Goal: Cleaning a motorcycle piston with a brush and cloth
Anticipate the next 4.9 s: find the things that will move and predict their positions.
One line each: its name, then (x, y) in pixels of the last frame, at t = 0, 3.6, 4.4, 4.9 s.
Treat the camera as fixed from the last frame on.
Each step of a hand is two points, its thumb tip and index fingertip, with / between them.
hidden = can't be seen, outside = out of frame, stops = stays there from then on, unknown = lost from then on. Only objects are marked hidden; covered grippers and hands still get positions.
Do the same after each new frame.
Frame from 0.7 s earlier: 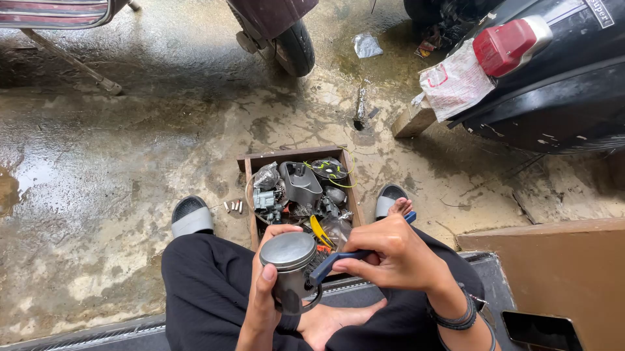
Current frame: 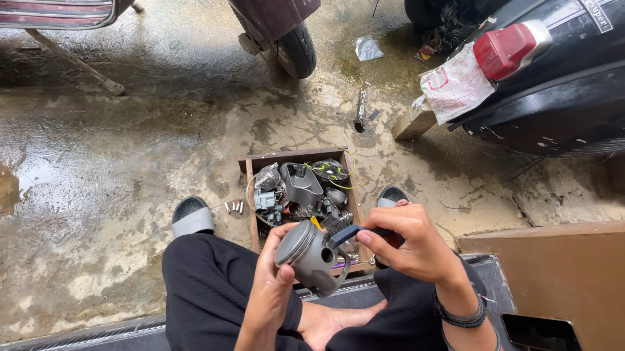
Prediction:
silver metal piston: (311, 258) (282, 240) (294, 236) (317, 256)
blue-handled brush: (363, 229) (511, 289) (339, 248) (368, 242)
left hand: (287, 272)/(303, 228) (272, 260)/(279, 227) (283, 240)/(296, 216) (309, 261)/(314, 235)
right hand: (358, 234)/(366, 241) (483, 293)/(515, 303) (326, 255)/(349, 257) (359, 251)/(381, 246)

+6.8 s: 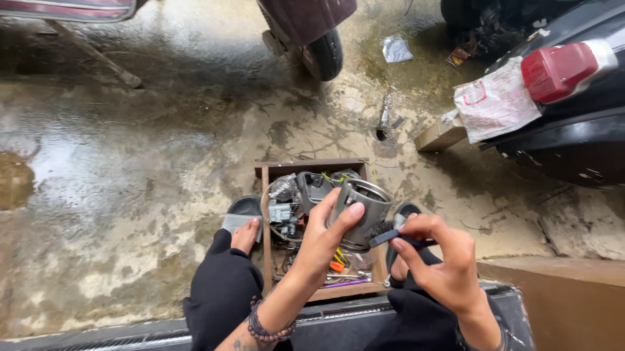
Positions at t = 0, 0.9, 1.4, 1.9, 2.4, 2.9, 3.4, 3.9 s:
silver metal piston: (359, 214) (346, 208) (314, 228) (308, 236) (318, 232) (324, 238) (322, 235) (321, 209)
blue-handled brush: (402, 236) (390, 229) (372, 214) (356, 259) (357, 263) (363, 248) (366, 244) (384, 225)
left hand: (359, 205)/(363, 203) (338, 184)/(360, 197) (297, 197)/(323, 206) (297, 205)/(326, 214) (310, 206)/(323, 218) (315, 208)/(327, 226) (313, 206)/(333, 219) (296, 191)/(337, 193)
right hand: (396, 240)/(405, 230) (356, 247)/(372, 232) (331, 241)/(349, 223) (338, 264)/(351, 250) (348, 249)/(361, 246) (357, 255)/(366, 250) (365, 249)/(371, 242) (388, 224)/(396, 212)

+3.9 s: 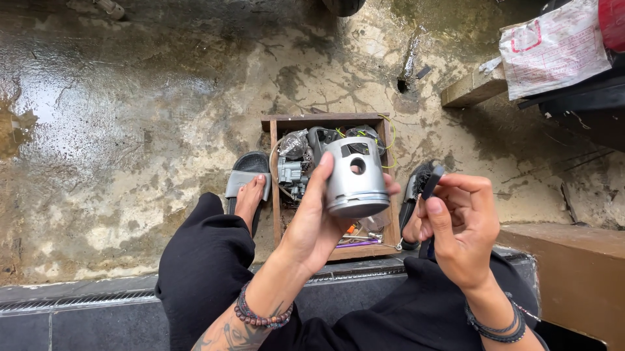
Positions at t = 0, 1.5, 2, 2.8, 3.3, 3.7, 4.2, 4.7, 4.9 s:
silver metal piston: (355, 177) (357, 202) (362, 205) (357, 203) (359, 204) (362, 206) (356, 205) (350, 197) (362, 206)
blue-handled brush: (429, 200) (416, 247) (432, 220) (424, 211) (418, 213) (418, 221) (414, 236) (413, 249) (427, 240)
left hand: (328, 155)/(374, 160) (364, 199)/(362, 176) (377, 209)/(367, 178) (369, 205)/(360, 175) (371, 208)/(359, 175) (370, 208)/(359, 175) (370, 210)/(357, 177) (369, 203)/(354, 172) (381, 210)/(366, 179)
right hand: (434, 199)/(445, 185) (414, 240)/(416, 226) (427, 221)/(430, 204) (420, 217)/(423, 198) (418, 214)/(425, 186) (415, 214)/(417, 185) (407, 221)/(413, 193) (409, 236)/(417, 205) (417, 226)/(426, 196)

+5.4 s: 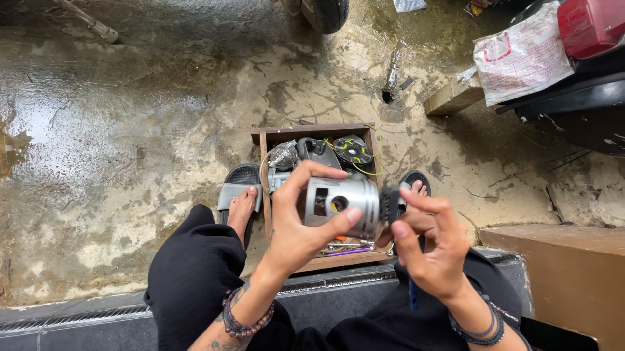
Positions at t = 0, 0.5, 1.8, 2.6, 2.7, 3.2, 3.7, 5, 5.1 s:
silver metal piston: (342, 206) (333, 204) (330, 199) (332, 208) (331, 207) (332, 209) (330, 207) (331, 218) (331, 217)
blue-handled brush: (404, 239) (395, 241) (392, 250) (402, 246) (404, 241) (403, 217) (397, 245) (398, 229) (397, 232)
left hand: (356, 210)/(342, 180) (348, 208)/(335, 181) (342, 199)/(331, 176) (341, 207)/(337, 182) (340, 207)/(336, 182) (340, 210)/(336, 180) (336, 204)/(335, 175) (327, 205)/(341, 190) (326, 205)/(340, 191)
right hand: (394, 227)/(400, 198) (387, 231)/(392, 201) (389, 245)/(391, 217) (396, 249)/(393, 226) (398, 241)/(398, 218) (399, 227)/(399, 211) (388, 244)/(390, 233) (384, 243)/(388, 235) (384, 245)/(388, 238)

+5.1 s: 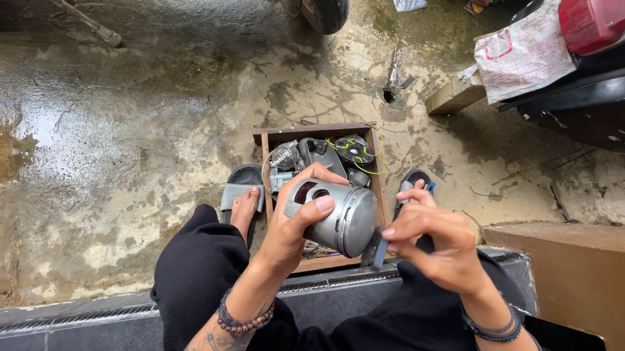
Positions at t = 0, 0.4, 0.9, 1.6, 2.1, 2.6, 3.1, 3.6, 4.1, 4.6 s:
silver metal piston: (332, 215) (331, 215) (334, 215) (334, 219) (334, 224) (334, 224) (336, 223) (337, 227) (342, 227) (342, 227)
blue-handled brush: (398, 230) (411, 214) (404, 253) (401, 233) (397, 240) (395, 256) (407, 229) (410, 244) (401, 261) (411, 234)
left hand: (328, 203)/(341, 189) (328, 203)/(342, 190) (332, 204)/(345, 189) (333, 207)/(346, 194) (328, 210)/(341, 197) (330, 213)/(343, 197) (334, 215)/(345, 198) (339, 218)/(348, 200) (343, 219)/(351, 200) (345, 219)/(352, 201)
right hand: (385, 243)/(389, 235) (394, 228)/(396, 223) (396, 257)/(388, 244) (400, 231)/(397, 228) (392, 239)/(389, 238) (386, 255)/(384, 250) (399, 230)/(397, 230) (398, 245)/(394, 242) (391, 261)/(388, 256) (406, 239)/(401, 236)

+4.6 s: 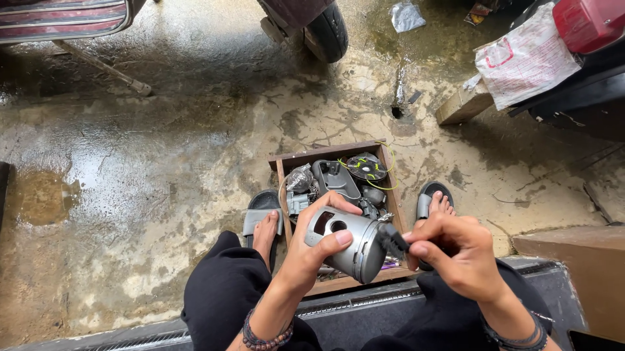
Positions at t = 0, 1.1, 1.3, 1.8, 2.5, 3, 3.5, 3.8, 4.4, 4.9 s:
blue-handled brush: (414, 246) (417, 247) (410, 273) (417, 249) (417, 261) (418, 244) (414, 266) (412, 247) (405, 269) (408, 253)
left hand: (346, 236)/(355, 219) (351, 237)/(357, 218) (352, 237)/(357, 218) (356, 242)/(359, 221) (349, 238)/(354, 219) (347, 241)/(356, 221) (339, 233)/(355, 219) (334, 228)/(354, 217) (322, 222)/(350, 217) (317, 217)/(348, 216)
right hand: (409, 251)/(405, 249) (411, 255)/(407, 250) (400, 274)/(402, 268) (411, 256)/(408, 253) (406, 259)/(405, 254) (414, 249)/(411, 244) (403, 268)/(400, 260) (407, 254)/(405, 247) (397, 273)/(396, 263) (399, 257)/(397, 251)

